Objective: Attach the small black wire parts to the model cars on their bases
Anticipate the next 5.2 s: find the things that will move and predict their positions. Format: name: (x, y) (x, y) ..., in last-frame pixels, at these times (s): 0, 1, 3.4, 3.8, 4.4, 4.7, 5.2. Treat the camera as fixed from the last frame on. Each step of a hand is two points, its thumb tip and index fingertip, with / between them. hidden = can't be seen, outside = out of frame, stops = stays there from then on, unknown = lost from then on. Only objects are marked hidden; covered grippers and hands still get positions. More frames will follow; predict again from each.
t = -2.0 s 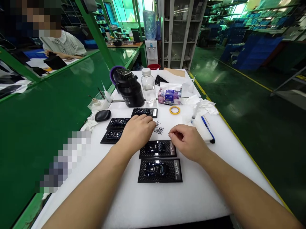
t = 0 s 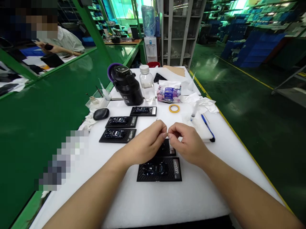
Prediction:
dark model car on black base: (163, 148) (163, 148) (157, 150) (136, 166) (100, 196) (102, 196) (98, 197)
small black wire part: (167, 134) (172, 132) (114, 197) (115, 180) (100, 200) hidden hidden
left hand: (166, 133)/(165, 137) (169, 134)/(172, 134) (108, 195)/(113, 196) (110, 178)/(114, 182) (96, 204)/(96, 205) (96, 202)/(97, 202) (95, 197)/(84, 185)
right hand: (171, 135)/(172, 140) (171, 132)/(174, 136) (165, 158)/(163, 139) unknown

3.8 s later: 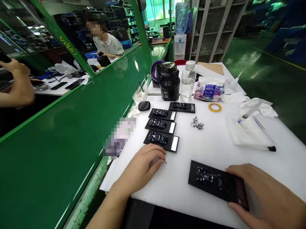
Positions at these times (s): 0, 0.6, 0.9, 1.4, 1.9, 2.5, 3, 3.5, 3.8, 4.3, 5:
dark model car on black base: (185, 155) (152, 173) (154, 173) (151, 174) stops
small black wire part: (165, 162) (154, 175) hidden hidden hidden hidden hidden hidden hidden hidden hidden
left hand: (161, 159)/(165, 164) (149, 178)/(153, 178) (149, 176)/(152, 176) (148, 172)/(140, 159) stops

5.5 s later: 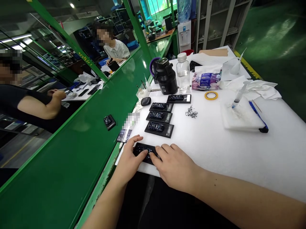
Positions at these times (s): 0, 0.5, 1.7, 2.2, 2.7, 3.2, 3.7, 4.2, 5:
dark model car on black base: (109, 122) (109, 122) hidden hidden (178, 120) (215, 113) (208, 114) (209, 116) (208, 119)
glue syringe with blue tip: (240, 95) (240, 95) (240, 95) (257, 79) (263, 78) (275, 87) (269, 90) stops
right hand: (159, 166)/(151, 154) (159, 166)/(152, 154) (249, 83)/(285, 56) (267, 65)/(252, 68) (282, 58)/(258, 60) outside/(269, 101) outside/(267, 104) outside/(265, 105) outside/(262, 105)

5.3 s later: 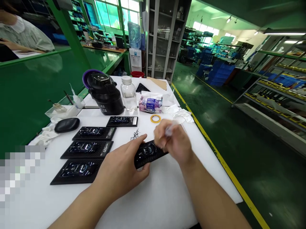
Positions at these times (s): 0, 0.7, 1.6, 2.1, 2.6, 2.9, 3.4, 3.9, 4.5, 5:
dark model car on black base: (78, 171) (78, 171) (78, 171) (78, 171) (78, 171) (78, 171) (78, 171) (78, 171) (50, 215) (50, 215)
dark model car on black base: (149, 153) (143, 163) (143, 163) (143, 163) (143, 163) (143, 163) (143, 163) (145, 160) stops
glue syringe with blue tip: (169, 131) (173, 122) stops
small black wire part: hidden hidden (129, 135) (137, 137) (138, 140) (139, 142) (139, 139) (80, 148) (50, 212) hidden
left hand: (142, 161)/(145, 137) (128, 142)/(132, 143) (125, 136)/(128, 138) (136, 139)/(136, 141) (138, 141)/(139, 142) (135, 144)/(135, 147) (137, 139)/(137, 146) (71, 149)/(77, 149) (41, 222)/(51, 215) (44, 214)/(44, 202)
right hand: (171, 122)/(164, 137) (155, 154)/(154, 138) (160, 160)/(143, 142) (137, 137)/(136, 139) (137, 139)/(140, 146) (141, 143)/(141, 149) (138, 141)/(141, 146) (116, 172)/(117, 162) outside/(62, 212) (74, 228)/(54, 212)

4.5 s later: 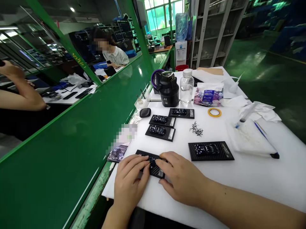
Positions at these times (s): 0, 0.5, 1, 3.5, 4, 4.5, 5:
dark model car on black base: (150, 163) (150, 164) (148, 163) hidden (102, 132) stops
small black wire part: hidden hidden hidden hidden (207, 126) (216, 140) (210, 139)
left hand: (146, 165)/(151, 164) (147, 162)/(146, 155) (147, 158)/(141, 145) (141, 122)/(137, 115) (190, 125)/(189, 125) (215, 144)/(219, 141) (207, 138)/(204, 135)
right hand: (162, 181)/(155, 165) (162, 178)/(151, 163) (162, 181)/(154, 164) (198, 129)/(202, 129) (211, 125)/(211, 129) (214, 144)/(216, 150) (209, 136)/(210, 144)

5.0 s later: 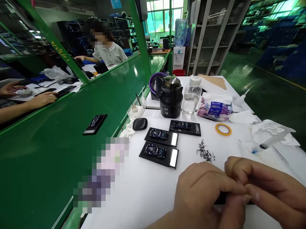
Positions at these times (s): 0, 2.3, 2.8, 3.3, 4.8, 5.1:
dark model car on black base: (159, 154) (156, 157) outside outside stops
small black wire part: (249, 193) hidden outside outside (147, 228) hidden
right hand: (240, 181)/(240, 191) (169, 166)/(173, 152) outside outside outside outside

